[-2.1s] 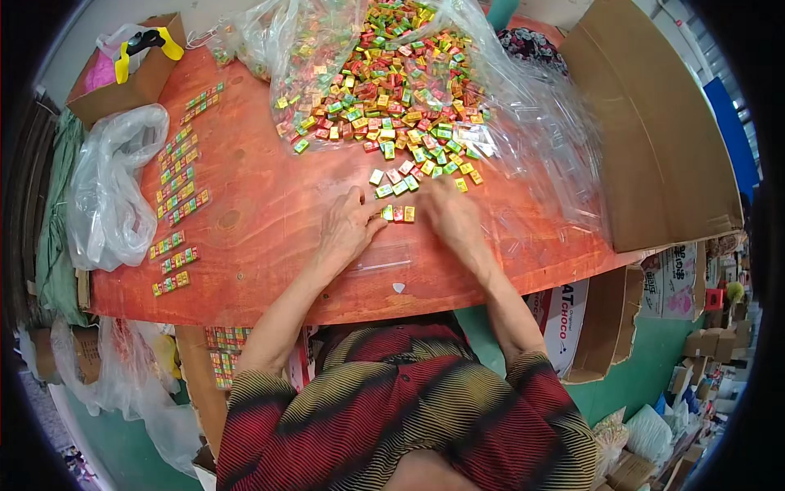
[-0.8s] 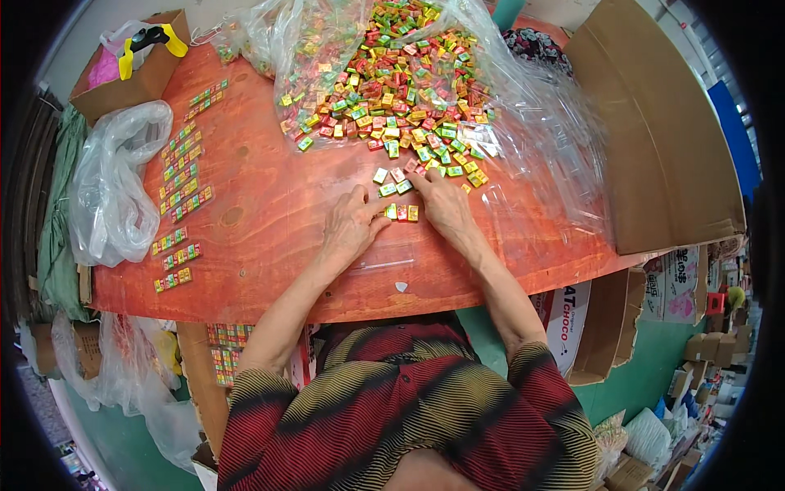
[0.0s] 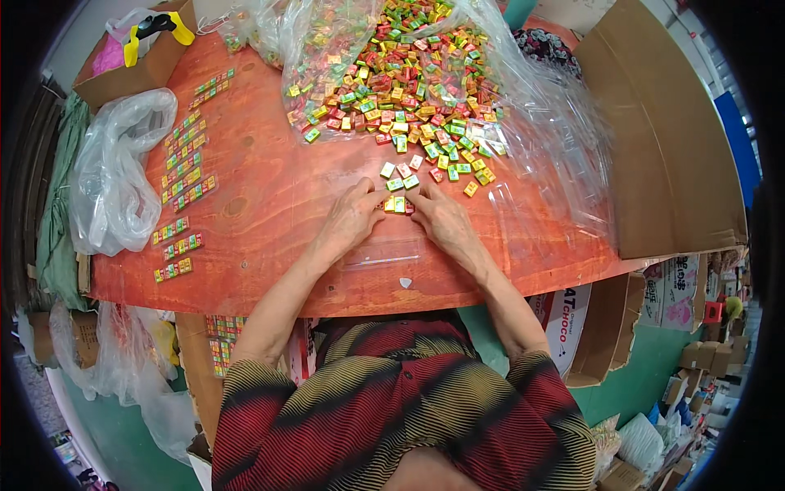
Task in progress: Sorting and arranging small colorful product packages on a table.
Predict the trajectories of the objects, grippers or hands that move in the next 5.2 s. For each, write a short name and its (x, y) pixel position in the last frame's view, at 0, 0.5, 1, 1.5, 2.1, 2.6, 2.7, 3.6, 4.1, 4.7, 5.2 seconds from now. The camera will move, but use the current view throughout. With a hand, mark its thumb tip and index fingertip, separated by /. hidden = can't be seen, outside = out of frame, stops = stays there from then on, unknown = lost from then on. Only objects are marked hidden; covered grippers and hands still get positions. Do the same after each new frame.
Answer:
row of colorful candy packs: (397, 205) (386, 245) (372, 254) (370, 260) (296, 236) stops
clear plastic tray: (385, 253) (385, 253) (371, 254) (366, 259) (295, 236) stops
clear plastic tray: hidden hidden hidden hidden (421, 241) (405, 265) (405, 273) stops
left hand: (384, 218)/(389, 197) (373, 255)/(375, 233) (368, 287)/(353, 249) (387, 285)/(380, 241) (342, 250)/(331, 213) (403, 280)/(397, 248) (396, 270)/(390, 242) (393, 202)/(379, 187) (417, 207)/(418, 180) (423, 209)/(423, 179) (430, 208)/(432, 186)
right hand: (417, 220)/(409, 194) (411, 258)/(400, 233) (387, 307)/(399, 253) (396, 285)/(404, 243) (429, 262)/(427, 245) (390, 193)/(401, 184) (390, 192)/(399, 182) (418, 192)/(413, 182) (429, 199)/(428, 184) (436, 188)/(437, 175) (459, 187)/(467, 184)

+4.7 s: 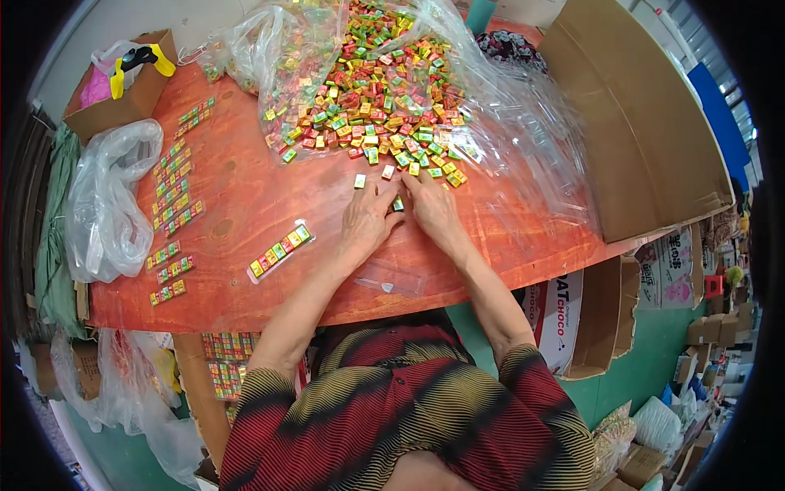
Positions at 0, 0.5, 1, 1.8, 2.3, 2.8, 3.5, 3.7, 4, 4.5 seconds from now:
red candy pack: hidden (409, 207) (400, 210) (396, 213) (392, 213) (402, 209) stops
left hand: (402, 218)/(398, 188) (408, 216)/(408, 194) (400, 221)/(399, 203) (397, 226)/(397, 206) (393, 223)/(393, 207) (403, 220)/(404, 201) stops
right hand: (412, 196)/(413, 183) (435, 193)/(443, 189) (451, 188)/(451, 180) (437, 208)/(436, 194) (419, 187)/(423, 184) (455, 199)/(447, 185) (452, 202)/(451, 185) (457, 210)/(455, 192) (447, 212)/(446, 199) (442, 211)/(438, 194)

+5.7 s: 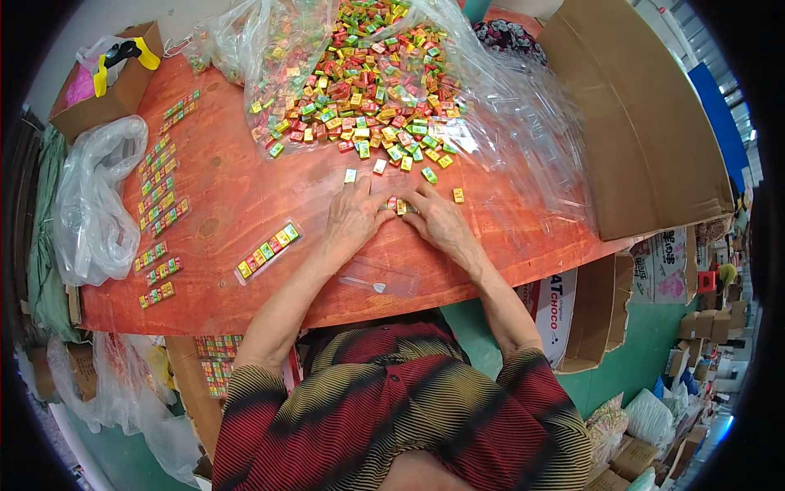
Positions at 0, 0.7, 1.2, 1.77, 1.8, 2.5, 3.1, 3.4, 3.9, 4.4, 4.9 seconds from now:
row of colorful candy packs: (267, 250) (267, 250) (267, 250) (267, 250) (267, 250) (267, 250) (267, 250) (267, 250) (270, 251) (218, 256) (216, 255)
row of colorful candy packs: (397, 205) (386, 211) (376, 276) (372, 273) (372, 272) (360, 272) (359, 269) (358, 270) (298, 270) (243, 259) (240, 265)
clear plastic tray: (269, 252) (269, 252) (269, 252) (269, 252) (269, 252) (269, 252) (269, 252) (269, 252) (271, 253) (218, 257) (217, 257)
clear plastic tray: (379, 277) (379, 277) (375, 277) (372, 269) (373, 269) (361, 268) (360, 267) (359, 268) (297, 270) (244, 260) (242, 267)
clear plastic tray: hidden hidden hidden hidden hidden hidden hidden hidden hidden (475, 226) (338, 238)
left hand: (394, 219)/(394, 192) (381, 220)/(389, 202) (362, 281)/(364, 257) (372, 298)/(353, 253) (371, 296)/(350, 251) (360, 281)/(357, 255) (358, 282)/(357, 254) (360, 286)/(355, 253) (320, 271)/(309, 233) (255, 256)/(244, 226) (390, 264)/(389, 230)
right hand: (409, 223)/(404, 195) (403, 224)/(398, 203) (398, 290)/(396, 270) (386, 316)/(396, 266) (383, 315)/(393, 264) unknown

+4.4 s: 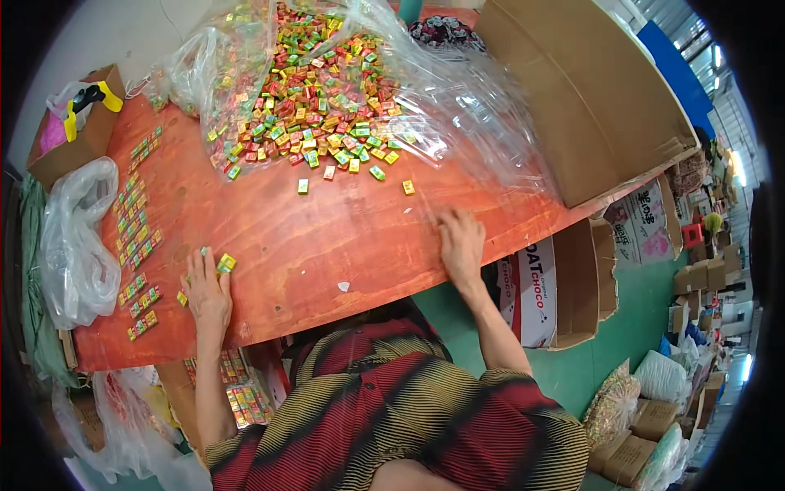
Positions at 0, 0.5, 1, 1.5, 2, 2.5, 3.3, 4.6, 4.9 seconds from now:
clear plastic tray: (432, 216) (299, 247) (282, 245) (290, 259) (286, 266) (286, 266) (295, 266) (328, 276) (327, 274)
clear plastic tray: hidden hidden hidden (453, 138) (369, 224) (374, 228) (357, 233) stops
left hand: (229, 279)/(215, 252) (357, 268)/(350, 234) (318, 258)/(310, 228) (328, 269)/(317, 242) (350, 266)/(336, 230) (364, 241)/(369, 224) (329, 278)/(310, 247) (346, 292)/(337, 270) (346, 290)/(338, 269)
right hand: (450, 228)/(451, 216) (420, 166)/(422, 143) (466, 155)/(467, 150) (478, 153)/(478, 149) (397, 214)/(404, 213) (444, 194)/(444, 185) (422, 209)/(423, 197) (449, 187)/(453, 173) (446, 170)/(455, 156)

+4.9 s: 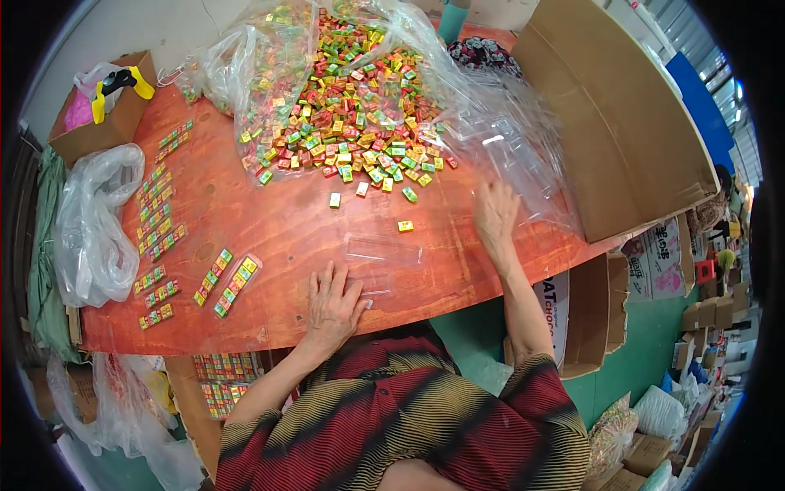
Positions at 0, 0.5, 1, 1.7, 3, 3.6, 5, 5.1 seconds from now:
row of colorful candy packs: hidden hidden hidden hidden hidden (338, 227) (358, 218) (359, 219)
clear plastic tray: (352, 288) (353, 289) (341, 293) (339, 302) stops
clear plastic tray: (383, 252) (387, 255) (373, 258) (361, 272) stops
clear plastic tray: hidden (460, 166) (470, 208) (450, 245) stops
left hand: (367, 304)/(361, 283) (392, 290)/(385, 253) (375, 293)/(365, 258) (339, 188)/(337, 161) (333, 231)/(321, 222) (349, 238)/(345, 209) (364, 232)/(360, 207) (367, 232)/(363, 207)
right hand: (476, 195)/(486, 181) (448, 178)/(456, 159) (463, 219)/(460, 214) (357, 174)/(354, 168) (351, 194)/(353, 191) (388, 215)/(389, 207) (379, 197)/(376, 188) (382, 197)/(379, 190)

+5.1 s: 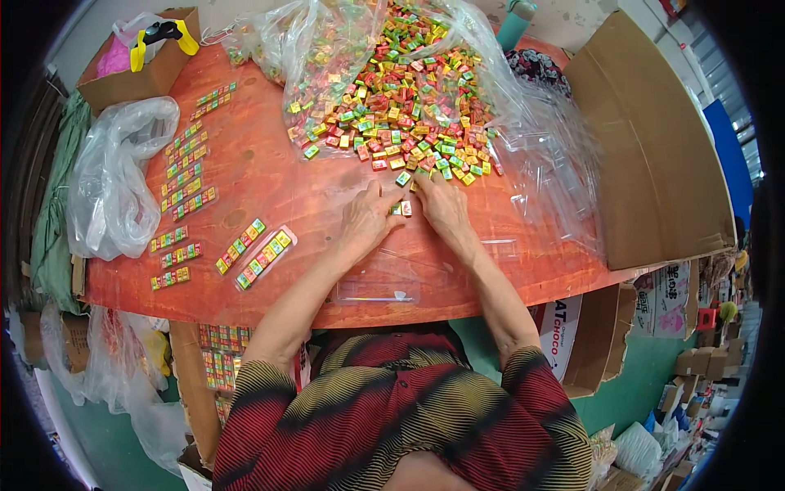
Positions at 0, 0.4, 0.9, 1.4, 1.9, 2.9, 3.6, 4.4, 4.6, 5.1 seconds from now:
row of colorful candy packs: (399, 209) (391, 210) (385, 208) (379, 212) (365, 208) (382, 212) (391, 213) (372, 288) (372, 292) (360, 284)
clear plastic tray: (375, 291) (375, 291) (375, 291) (375, 291) (375, 291) (375, 291) (375, 291) (371, 293) (371, 295) (360, 286)
left hand: (404, 223)/(404, 197) (396, 219)/(394, 202) (390, 219)/(389, 199) (383, 223)/(383, 204) (367, 219)/(364, 201) (369, 225)/(373, 199) (377, 226)/(380, 199) (366, 307)/(362, 280) (365, 314)/(360, 286) (361, 320)/(343, 275)
right hand: (424, 190)/(421, 183) (425, 212)/(424, 198) (437, 205)/(437, 192) (382, 171)/(390, 167) (393, 212)/(395, 192) (401, 217)/(405, 205) (414, 225)/(413, 205) (404, 305)/(398, 281) (408, 309)/(400, 287) (382, 333)/(383, 284)

